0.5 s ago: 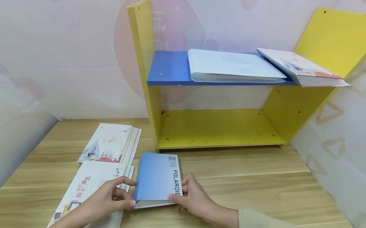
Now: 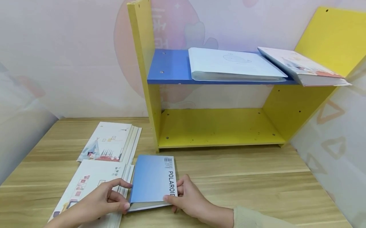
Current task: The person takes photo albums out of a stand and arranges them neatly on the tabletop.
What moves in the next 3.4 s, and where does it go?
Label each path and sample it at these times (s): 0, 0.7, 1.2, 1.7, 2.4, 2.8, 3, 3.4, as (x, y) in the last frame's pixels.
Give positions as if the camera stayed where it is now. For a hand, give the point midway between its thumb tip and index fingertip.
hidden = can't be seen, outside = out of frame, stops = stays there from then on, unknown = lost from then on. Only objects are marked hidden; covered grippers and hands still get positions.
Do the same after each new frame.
left hand: (127, 194) (126, 198) (126, 196) (127, 186) (134, 147) (149, 124) (159, 110) (172, 89)
right hand: (164, 191) (165, 194) (166, 198) (171, 195) (202, 155) (232, 127) (249, 112) (267, 95)

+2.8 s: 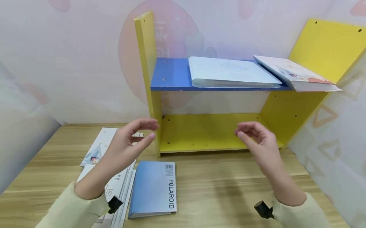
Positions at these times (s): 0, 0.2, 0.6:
left hand: (152, 129) (161, 115) (174, 95)
right hand: (231, 130) (247, 116) (263, 100)

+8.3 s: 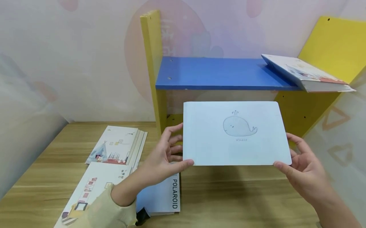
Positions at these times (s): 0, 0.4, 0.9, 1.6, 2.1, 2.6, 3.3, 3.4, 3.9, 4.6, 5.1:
pale blue whale photo album: (235, 132) (231, 140) (227, 151) (224, 163) (222, 170) (220, 176) (218, 180) (218, 180) (218, 182) stops
left hand: (184, 142) (185, 149) (185, 159) (184, 171) (183, 176) (183, 182) (181, 186) (181, 186) (181, 186) (178, 185) (178, 185)
right hand: (273, 149) (266, 156) (259, 160) (253, 173) (249, 177) (246, 182) (244, 186) (244, 186) (244, 188) (244, 190) (245, 191)

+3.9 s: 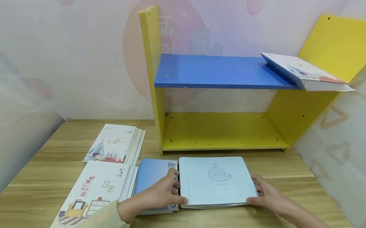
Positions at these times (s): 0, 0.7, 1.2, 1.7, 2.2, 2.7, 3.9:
left hand: (180, 185) (177, 184) (176, 184) (176, 178) (180, 169) (185, 159) (227, 123)
right hand: (242, 186) (242, 188) (244, 189) (245, 186) (252, 172) (266, 155) (295, 128)

